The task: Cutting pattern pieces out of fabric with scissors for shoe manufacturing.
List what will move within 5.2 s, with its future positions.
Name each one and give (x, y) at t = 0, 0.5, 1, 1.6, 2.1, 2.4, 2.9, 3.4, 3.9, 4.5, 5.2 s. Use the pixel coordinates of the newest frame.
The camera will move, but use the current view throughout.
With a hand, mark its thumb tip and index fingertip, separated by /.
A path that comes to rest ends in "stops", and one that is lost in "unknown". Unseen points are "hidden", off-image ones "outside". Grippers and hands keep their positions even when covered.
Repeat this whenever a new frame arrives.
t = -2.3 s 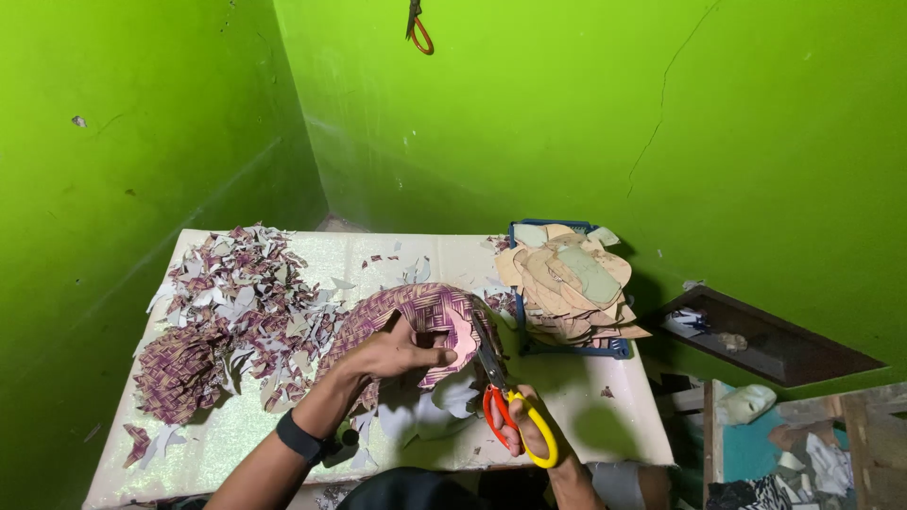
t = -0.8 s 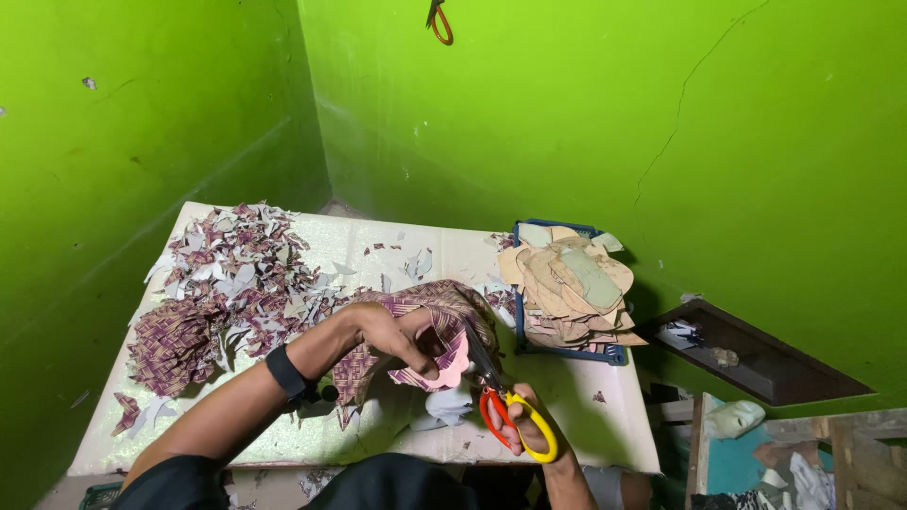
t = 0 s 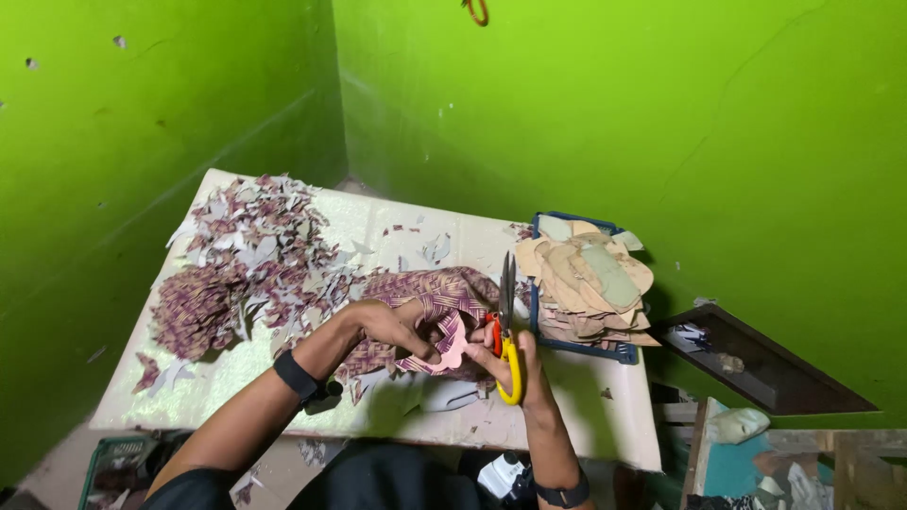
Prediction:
scissors with red and yellow handles: (506, 331) (436, 313) (385, 281) (365, 290) (401, 299) stops
pink pattern template: (449, 357) (388, 343) (333, 299) (313, 301) (328, 327) (330, 324) (326, 316) (328, 324) (322, 325) (340, 318) (324, 317)
large purple patterned fabric: (422, 309) (381, 296) (400, 309) (395, 300) (420, 305) (415, 310) (408, 305) (412, 306) (411, 305) (404, 306) (416, 304)
left hand: (438, 363)/(438, 349) (375, 349)/(384, 332) (316, 322)/(339, 320) (302, 304)/(298, 298) (313, 322)/(307, 321) (321, 319)/(314, 315) (326, 324)/(326, 295) (327, 336)/(341, 304) (323, 340)/(323, 297) (317, 322)/(325, 310) (319, 325)/(323, 302)
right hand: (471, 352)/(486, 346) (403, 333)/(420, 328) (351, 298)/(366, 295) (331, 305)/(345, 302) (368, 312)/(375, 311) (362, 315)/(382, 312) (357, 313)/(382, 303) (359, 322)/(380, 316) (358, 321)/(379, 314) (360, 313)/(382, 311) (359, 319)/(372, 315)

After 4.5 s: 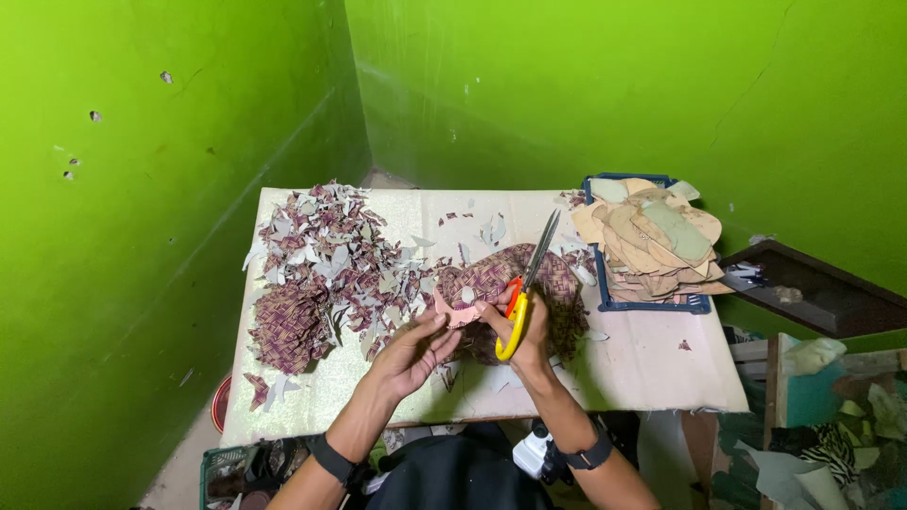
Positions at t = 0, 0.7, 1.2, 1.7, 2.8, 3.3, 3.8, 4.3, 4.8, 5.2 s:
scissors with red and yellow handles: (524, 289) (517, 290) (506, 357) (492, 360) (502, 362) (515, 356) (549, 339) (563, 324) (574, 279) (640, 216)
pink pattern template: (459, 315) (446, 316) (428, 308) (425, 311) (448, 336) (461, 327) (487, 306) (498, 292) (501, 247) (565, 244)
large purple patterned fabric: (522, 295) (533, 291) (533, 302) (528, 301) (537, 307) (547, 306) (568, 285) (567, 276) (563, 311) (563, 311)
left hand: (440, 321)/(437, 308) (446, 324)/(443, 302) (431, 315)/(427, 287) (433, 319)/(431, 295) (457, 346)/(455, 314) (466, 334)/(469, 301) (492, 316)/(495, 283) (493, 307)/(480, 262) (520, 269)/(509, 237) (591, 254)/(571, 229)
right hand: (480, 307)/(500, 302) (478, 312)/(486, 307) (513, 368)/(507, 386) (510, 365)/(493, 395) (535, 355)/(500, 400) (545, 356)/(513, 394) (580, 348)/(564, 374) (609, 331)/(570, 345) (565, 316)/(566, 303) (589, 251)/(607, 239)

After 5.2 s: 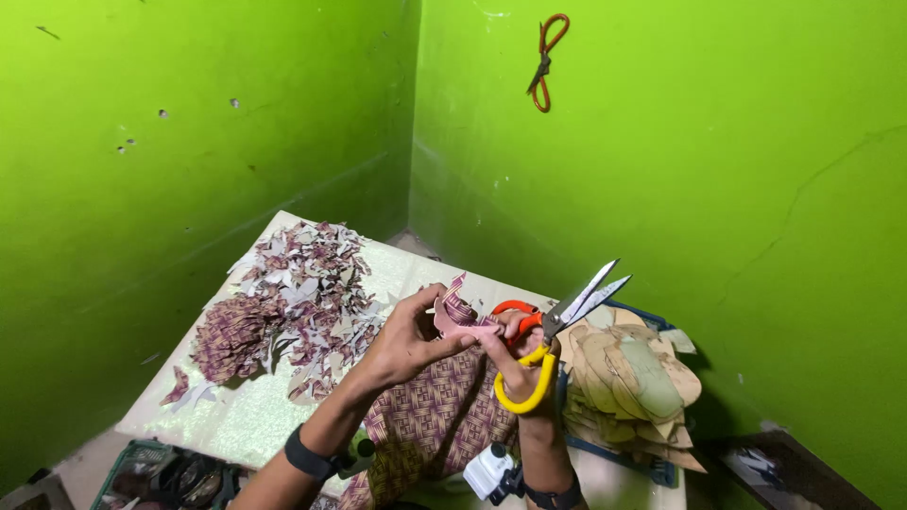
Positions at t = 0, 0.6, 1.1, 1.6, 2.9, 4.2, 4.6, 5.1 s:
scissors with red and yellow handles: (547, 324) (549, 321) (550, 324) (556, 328) (532, 327) (476, 376) (472, 353) (476, 350)
pink pattern template: (459, 326) (468, 335) (476, 323) (479, 336) (471, 322) (423, 247) (424, 253) (428, 254)
left hand: (469, 342)/(466, 313) (445, 289)/(455, 291) (454, 304)/(452, 298) (460, 330)/(461, 301) (474, 344)/(470, 318) (423, 256)/(404, 242) (428, 259)/(408, 250) (431, 261)/(414, 251)
right hand: (487, 343)/(509, 337) (494, 341)/(511, 332) (499, 330)/(518, 326) (497, 335)/(523, 324) (488, 328)/(510, 325) (470, 388)/(479, 374) (466, 369)/(448, 346) (470, 368)/(475, 350)

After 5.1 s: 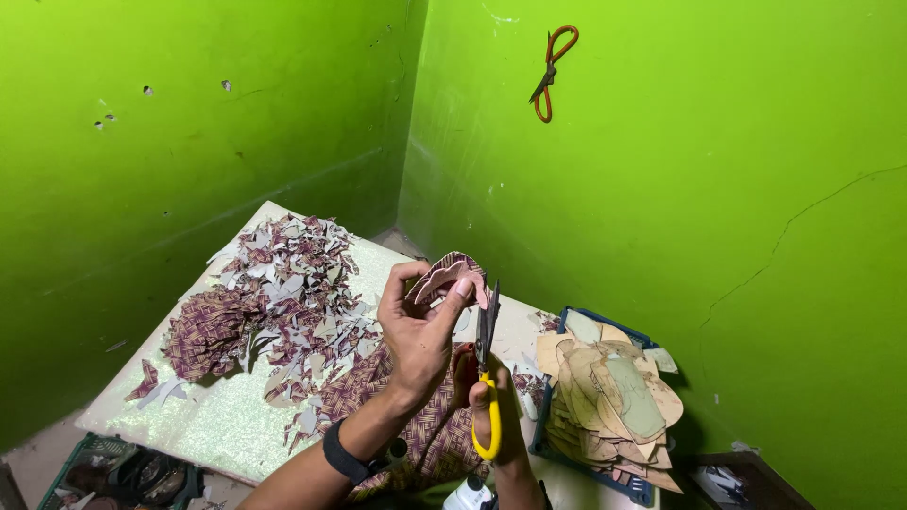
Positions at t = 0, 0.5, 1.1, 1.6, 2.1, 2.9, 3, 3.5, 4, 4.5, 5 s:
scissors with red and yellow handles: (483, 368) (486, 374) (471, 383) (427, 385) (373, 390) (276, 401) (276, 400) (307, 391) (380, 392) (385, 396) (312, 333)
pink pattern template: (459, 279) (456, 276) (433, 298) (385, 290) (342, 295) (261, 312) (260, 315) (272, 313) (257, 313) (271, 335) (262, 328)
left hand: (461, 286)/(445, 274) (458, 285)/(441, 270) (438, 308)/(423, 292) (390, 302)/(375, 278) (344, 310)/(338, 287) (258, 327)/(260, 303) (255, 329)/(257, 306) (268, 327)/(270, 304) (255, 327)/(260, 308) (261, 349)/(271, 331) (240, 337)/(254, 319)
right hand: (478, 388)/(481, 368) (478, 395)/(482, 397) (467, 410)/(463, 380) (420, 420)/(414, 406) (350, 420)/(367, 402) (233, 422)/(283, 414) (229, 421)/(284, 417) (274, 410)/(299, 418) (356, 412)/(372, 387) (367, 427)/(381, 406) (284, 353)/(307, 331)

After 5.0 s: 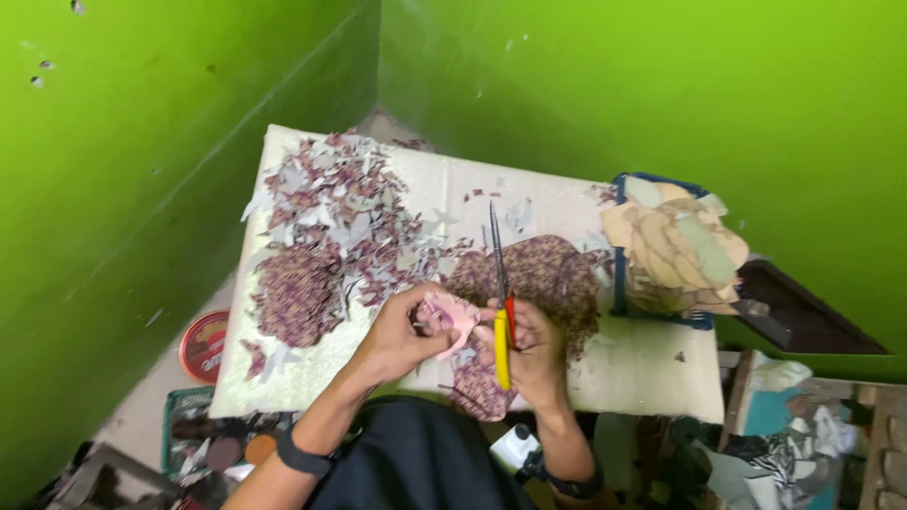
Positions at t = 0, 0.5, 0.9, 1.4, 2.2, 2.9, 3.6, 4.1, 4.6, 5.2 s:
scissors with red and yellow handles: (503, 306) (504, 306) (516, 302) (529, 358) (501, 360) (514, 368) (509, 362) (540, 335) (543, 338) (510, 366)
pink pattern template: (456, 316) (468, 318) (467, 309) (468, 290) (471, 295) (473, 300) (478, 305) (485, 324) (488, 339) (476, 310)
left hand: (455, 335)/(453, 311) (474, 331)/(474, 316) (468, 319)/(472, 305) (468, 296)/(468, 284) (471, 304)/(472, 293) (474, 312)/(470, 300) (483, 317)/(480, 301) (488, 339)/(486, 319) (492, 345)/(488, 331) (477, 311)/(472, 299)
right hand: (485, 334)/(493, 304) (485, 328)/(497, 300) (494, 328)/(502, 309) (531, 384)/(506, 361) (511, 394)/(477, 367) (523, 403)/(503, 384) (517, 395)/(491, 373) (510, 353)/(518, 347) (503, 345)/(523, 338) (505, 388)/(493, 372)

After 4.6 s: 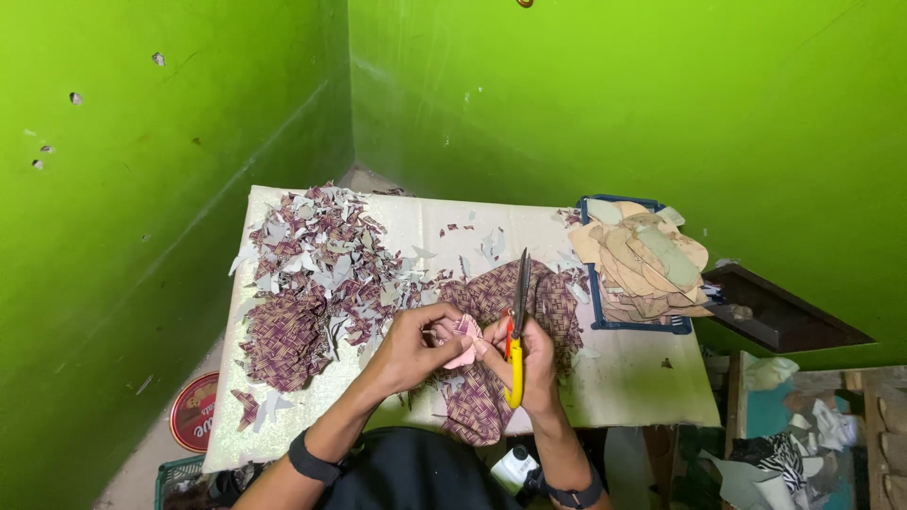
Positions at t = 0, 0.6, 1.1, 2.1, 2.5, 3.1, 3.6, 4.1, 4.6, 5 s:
scissors with red and yellow handles: (516, 334) (489, 363) (481, 362) (521, 374) (567, 371) (601, 344) (661, 317) (655, 306) stops
pink pattern template: (465, 340) (449, 314) (446, 320) (492, 337) (539, 345) (582, 340) (618, 329) (622, 321) (615, 312) (614, 309)
left hand: (467, 344)/(463, 332) (450, 314)/(445, 305) (446, 321)/(441, 313) (494, 336)/(492, 326) (542, 344)/(533, 337) (584, 338)/(577, 330) (617, 337)/(608, 326) (615, 320)/(592, 288) (629, 323)/(612, 307) (627, 320)/(610, 300)
right hand: (481, 346)/(497, 336) (484, 382)/(475, 374) (482, 383)/(474, 381) (531, 399)/(515, 398) (567, 389)/(557, 384) (595, 375)/(588, 365) (629, 329)/(649, 317) (626, 323)/(640, 308) (626, 317)/(635, 306) (624, 320)/(634, 313)

